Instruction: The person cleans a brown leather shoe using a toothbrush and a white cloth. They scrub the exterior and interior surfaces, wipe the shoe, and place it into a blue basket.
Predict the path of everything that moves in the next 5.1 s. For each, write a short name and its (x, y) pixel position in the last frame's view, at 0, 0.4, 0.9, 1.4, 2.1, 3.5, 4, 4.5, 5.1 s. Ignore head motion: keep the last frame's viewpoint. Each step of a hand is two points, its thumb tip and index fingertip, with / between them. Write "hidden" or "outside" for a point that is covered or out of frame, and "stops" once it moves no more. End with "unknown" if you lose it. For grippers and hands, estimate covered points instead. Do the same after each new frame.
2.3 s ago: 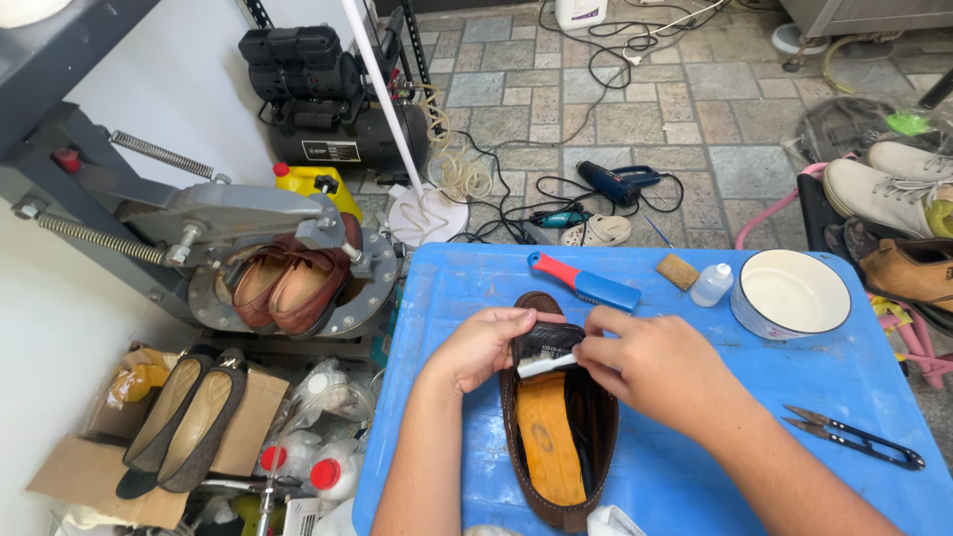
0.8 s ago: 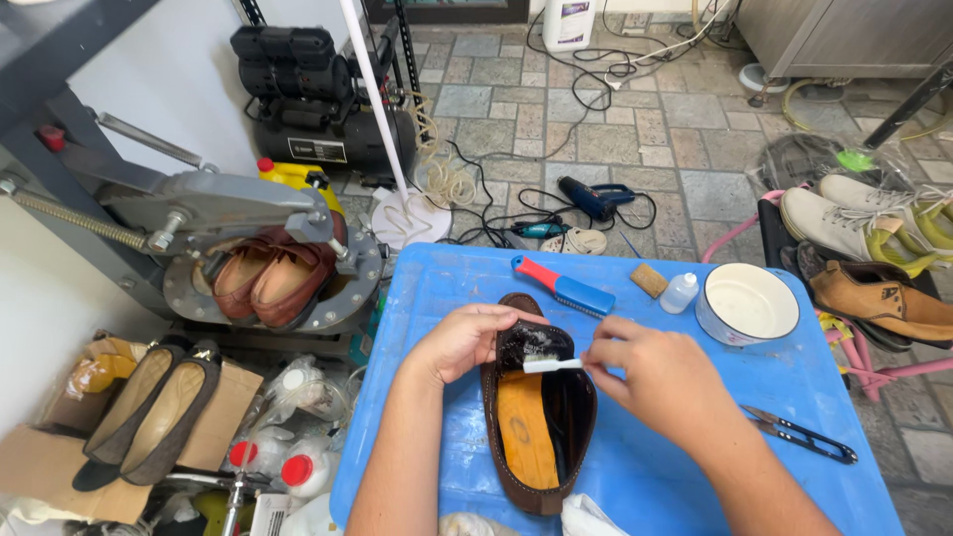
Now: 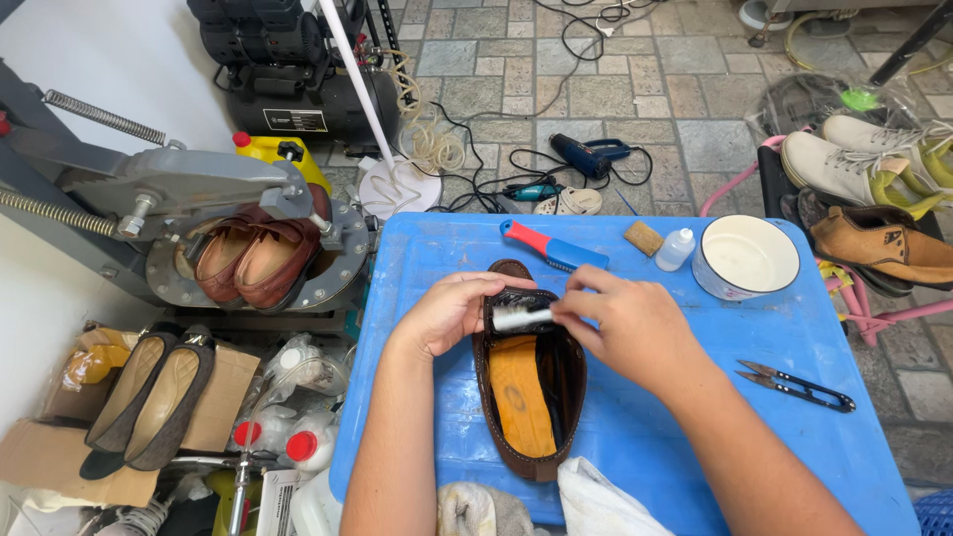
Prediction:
dark brown leather shoe: (527, 372) (527, 373) (520, 371) (540, 352) (499, 391) (489, 381) (483, 374) (485, 406) (477, 367)
white toothbrush: (548, 316) (574, 333) (610, 309) (713, 343) (717, 363) stops
white cloth: (608, 505) (608, 505) (608, 505) (608, 505) (629, 502) (583, 485) (632, 473) (603, 527) outside
left hand: (501, 281)/(529, 286) (500, 282)/(528, 288) (496, 284)/(519, 285) (507, 354)/(481, 313) (454, 414)/(467, 370) (485, 339)/(486, 346) (487, 356)/(501, 353) (441, 356)/(444, 331) (425, 377)/(438, 360)
right hand: (564, 320)/(567, 311) (588, 332)/(591, 326) (645, 331)/(638, 316) (729, 370)/(725, 355) (621, 467)/(625, 411) (548, 424)/(568, 372) (536, 366)/(552, 342) (579, 487)/(590, 438) (572, 458)/(552, 421)

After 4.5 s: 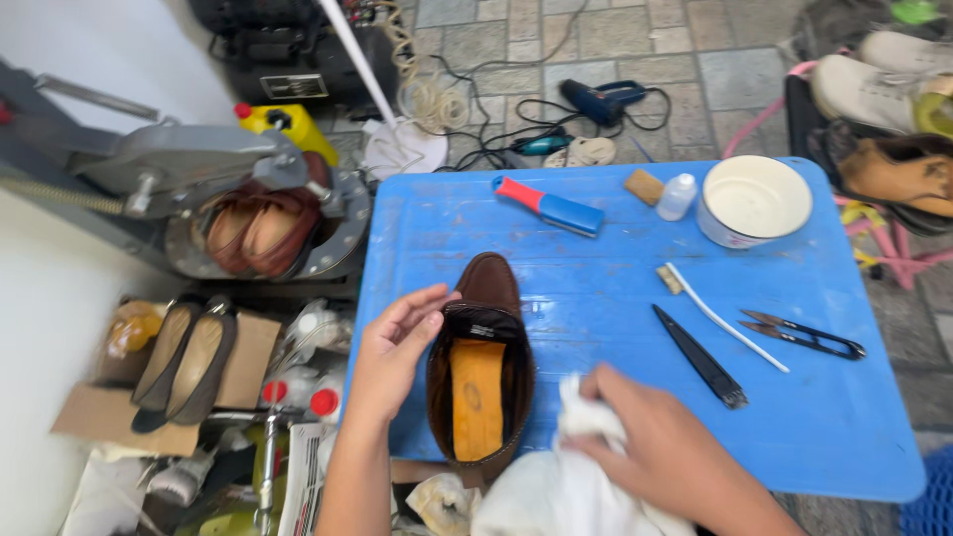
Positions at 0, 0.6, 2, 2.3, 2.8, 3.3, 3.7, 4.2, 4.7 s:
dark brown leather shoe: (481, 365) (478, 327) (573, 328) (567, 329) (560, 324) (536, 311) (520, 297) (557, 320) (564, 339)
white cloth: (573, 484) (576, 491) (597, 448) stops
left hand: (437, 316)/(441, 292) (426, 337)/(439, 321) (517, 376)/(516, 320) (542, 387)/(508, 321) (530, 389)/(477, 333) (472, 344)/(452, 318) (430, 321)/(439, 311) (507, 382)/(448, 310) (509, 375)/(471, 325)
right hand: (571, 445)/(586, 397) (569, 417)/(554, 380) (646, 290)/(618, 243) (637, 289)/(619, 246) (633, 275)/(624, 244) (592, 291)/(623, 247) (573, 308)/(614, 241) (703, 261)/(620, 240) (673, 253)/(626, 251)

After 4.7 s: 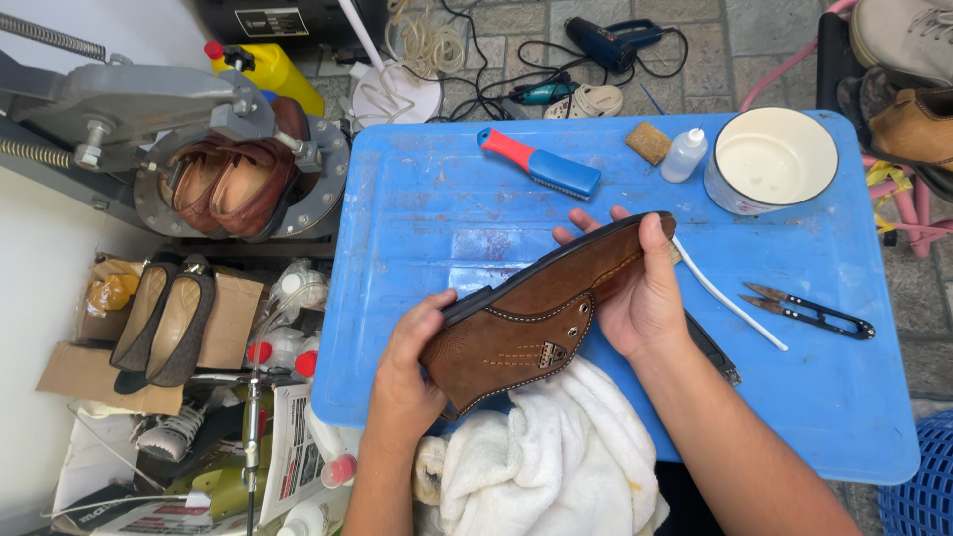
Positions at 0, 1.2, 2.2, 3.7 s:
dark brown leather shoe: (539, 316) (648, 276) outside outside
tan leather shoe: (914, 128) (914, 128) (921, 111) outside
left hand: (481, 355)/(431, 305) (545, 364)/(536, 279) (789, 149)/(817, 88) outside
right hand: (661, 219)/(612, 216) (693, 345)/(685, 280) outside (940, 134)/(910, 126)

